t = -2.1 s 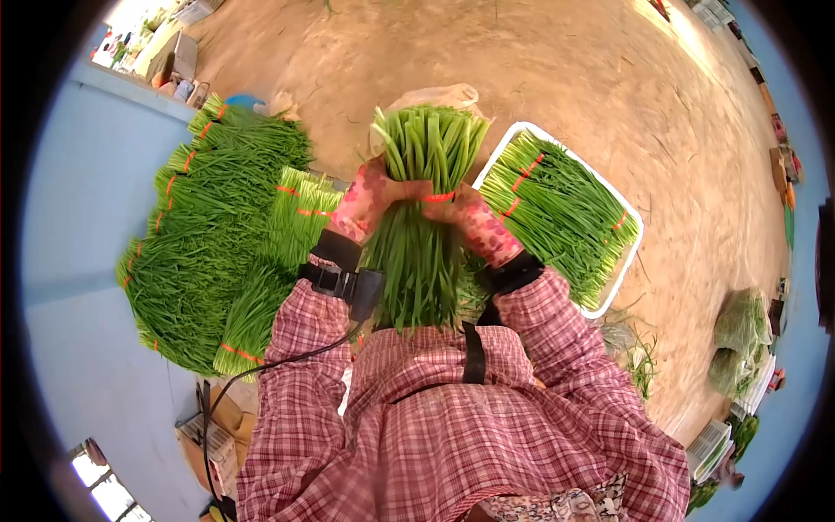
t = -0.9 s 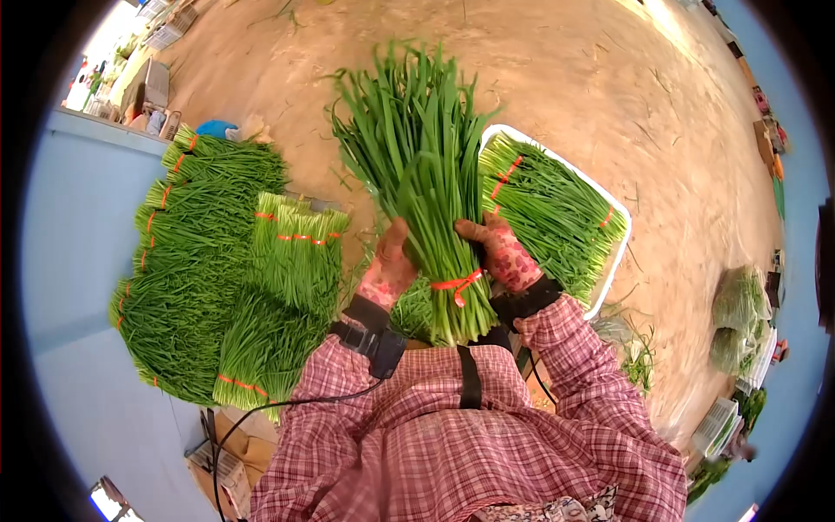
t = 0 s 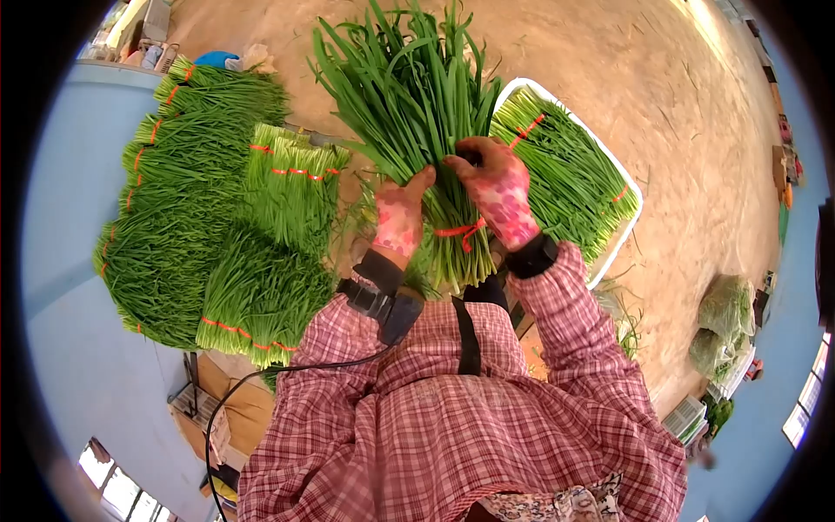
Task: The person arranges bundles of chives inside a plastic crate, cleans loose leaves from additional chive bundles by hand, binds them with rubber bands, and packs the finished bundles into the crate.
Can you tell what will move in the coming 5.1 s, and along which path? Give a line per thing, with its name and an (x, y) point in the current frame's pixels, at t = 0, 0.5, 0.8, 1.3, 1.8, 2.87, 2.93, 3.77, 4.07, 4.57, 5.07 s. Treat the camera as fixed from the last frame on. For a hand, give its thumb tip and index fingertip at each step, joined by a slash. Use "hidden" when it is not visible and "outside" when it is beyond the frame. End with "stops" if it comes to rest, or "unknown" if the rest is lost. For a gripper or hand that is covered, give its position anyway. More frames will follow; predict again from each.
chive bundle with red band: (424, 146) (394, 166) (387, 142) (386, 157) (371, 154) (445, 174) (455, 180) (443, 182) (436, 177) (509, 178) (585, 184)
left hand: (430, 168)/(430, 165) (383, 193)/(380, 166) (388, 182)/(388, 158) (360, 170)/(394, 163) (365, 173)/(389, 170) (399, 208)/(402, 197) (407, 218)/(406, 205) (445, 207)/(445, 202) (429, 224)/(423, 215) (491, 199)/(507, 204) (600, 213)/(594, 217)
right hand: (456, 156)/(464, 147) (493, 273)/(493, 268) (413, 215)/(425, 166) (458, 176)/(456, 163) (461, 220)/(461, 218) (462, 213)/(452, 216) (467, 219)/(459, 216) (483, 178)/(490, 158) (494, 158)/(509, 148) (546, 235)/(541, 204) (615, 221)/(611, 203)

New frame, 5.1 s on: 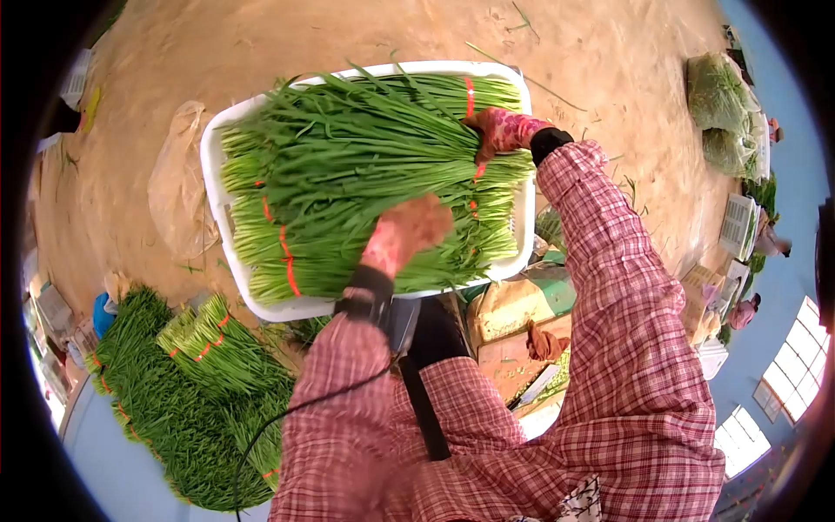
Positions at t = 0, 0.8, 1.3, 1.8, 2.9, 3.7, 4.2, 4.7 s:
chive bundle with red band: (391, 154) (398, 148) (402, 153) (402, 157) (376, 146) (398, 143) (400, 142) (393, 141)
left hand: (431, 199)/(435, 202) (384, 172)/(424, 130) (387, 170)/(416, 130) (376, 188)/(381, 132) (268, 146)/(270, 153) (339, 135)/(322, 101) (395, 197)/(387, 129) (250, 113)/(243, 118)
right hand: (482, 164)/(460, 134) (489, 147)/(476, 114) (483, 147)/(474, 116) (473, 164)/(465, 123) (385, 158)/(370, 127) (458, 104)/(461, 75) (455, 107)/(458, 80) (456, 108)/(454, 81)

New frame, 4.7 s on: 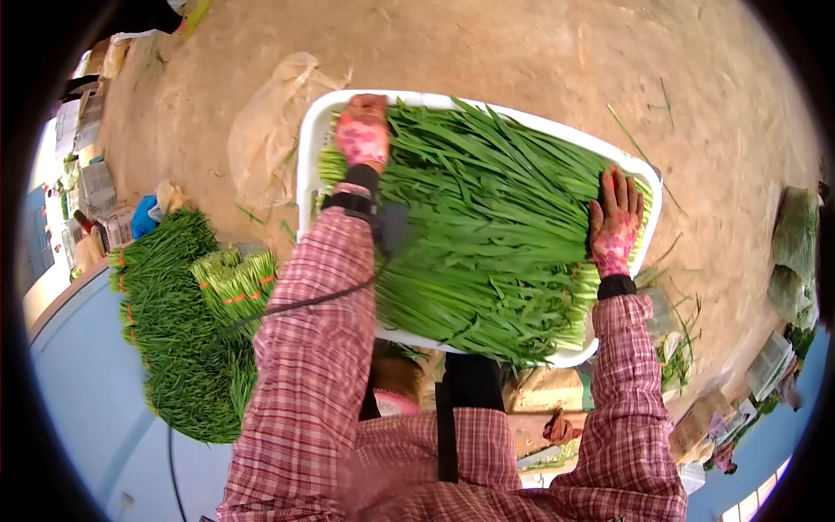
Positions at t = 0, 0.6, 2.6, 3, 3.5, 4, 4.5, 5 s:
left hand: (375, 104)/(365, 105) (508, 194)/(515, 146) (242, 408)/(236, 411) (171, 403)/(168, 416) (192, 396)/(184, 391) (264, 363)/(259, 355) (263, 360)/(265, 351) (265, 357)/(278, 345)
right hand: (595, 200)/(605, 172) (594, 204)/(605, 174) (329, 328)/(336, 321) (277, 397)/(282, 386) (265, 400)/(270, 392) (232, 301)/(230, 301) (244, 309)/(235, 301) (250, 329)/(250, 316)

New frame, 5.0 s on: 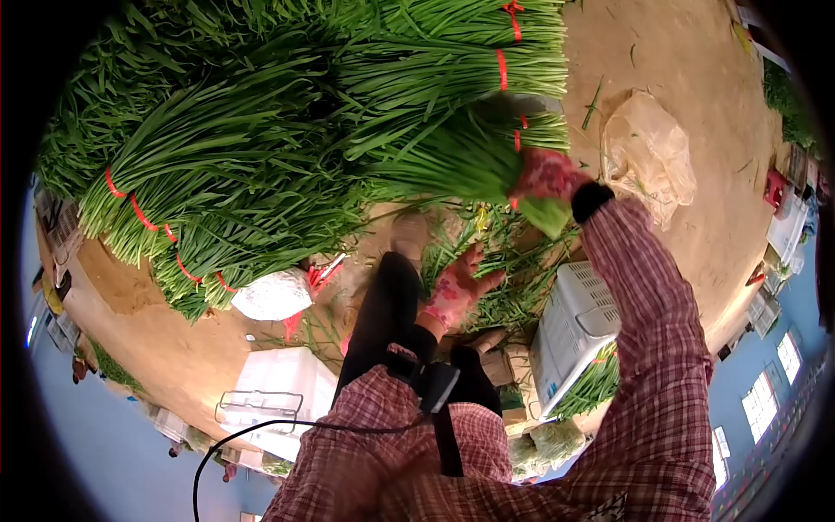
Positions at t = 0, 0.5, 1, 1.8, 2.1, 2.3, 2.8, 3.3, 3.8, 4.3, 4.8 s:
chive bundle with red band: (463, 159) (548, 295) (574, 331) (593, 385) (600, 393) (613, 411) (628, 401) (632, 386) (685, 433) (625, 423) (625, 396)
left hand: (504, 275)/(480, 244) (499, 339)/(513, 324) (557, 380)/(566, 363) (564, 451)/(573, 422) (589, 440)/(597, 425) (605, 434)/(604, 420) (625, 435)/(618, 421) (617, 429)/(612, 414) (644, 468)/(652, 446) (636, 483)/(624, 454) (584, 446)/(588, 415)
right hand: (517, 196)/(526, 178) (548, 385)/(567, 349) (577, 416)/(589, 383) (747, 398)/(740, 391) (669, 445)/(665, 404) (618, 474)/(625, 430) (601, 482)/(597, 476) (585, 456)/(589, 452) (593, 490)/(645, 453) (596, 489)/(590, 457) (597, 460)/(605, 442)

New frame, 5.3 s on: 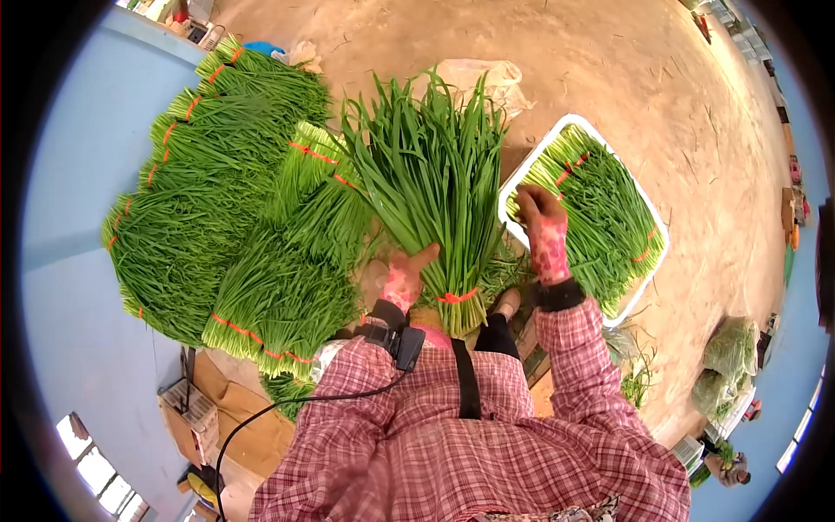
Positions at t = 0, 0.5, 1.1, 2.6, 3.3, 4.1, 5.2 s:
chive bundle with red band: (437, 209) (443, 220) (443, 238) (362, 207) (345, 194) (365, 194) (313, 191)
left hand: (413, 263)/(432, 249) (407, 268)/(418, 256) (430, 283)/(435, 267) (356, 222)/(370, 219) (336, 203)/(341, 204) (341, 205)/(360, 199) (287, 206)/(308, 196)
right hand: (520, 194)/(519, 189) (508, 113)/(516, 109) (432, 153)/(428, 141) (451, 263)/(459, 264) (410, 225)/(404, 215) (479, 250)/(476, 252) (529, 301)/(534, 298)

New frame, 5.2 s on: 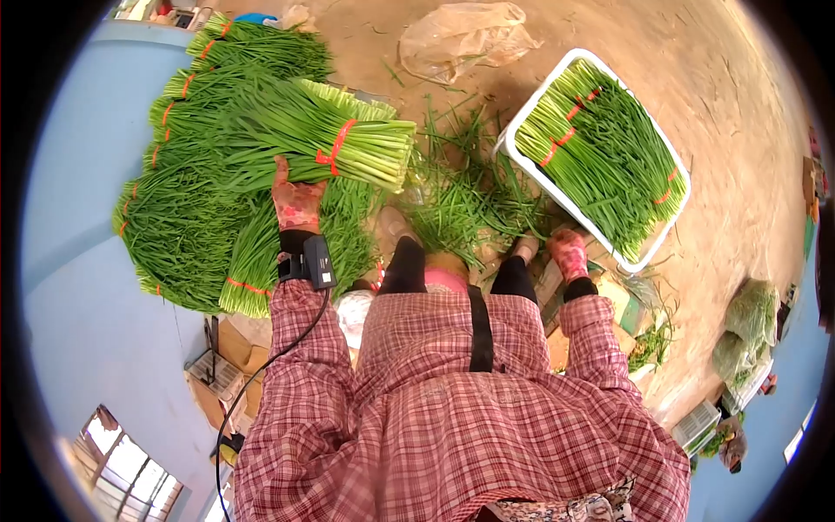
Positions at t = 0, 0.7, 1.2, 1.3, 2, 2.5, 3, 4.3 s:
chive bundle with red band: (300, 137) (379, 151) (421, 173) (422, 173) (410, 178) (394, 195) (359, 194) (425, 182)
left hand: (275, 155)/(296, 144) (359, 197)/(356, 173) (433, 207)/(404, 146) (445, 217)/(415, 144) (405, 211)/(373, 148) (409, 233)/(379, 175) (366, 235)/(338, 158) (420, 214)/(387, 153)
right hand: (542, 240)/(548, 237) (402, 175)/(402, 106) (496, 131)/(497, 85) (482, 137)/(481, 91) (461, 106)/(459, 100) (431, 166)/(430, 146) unknown

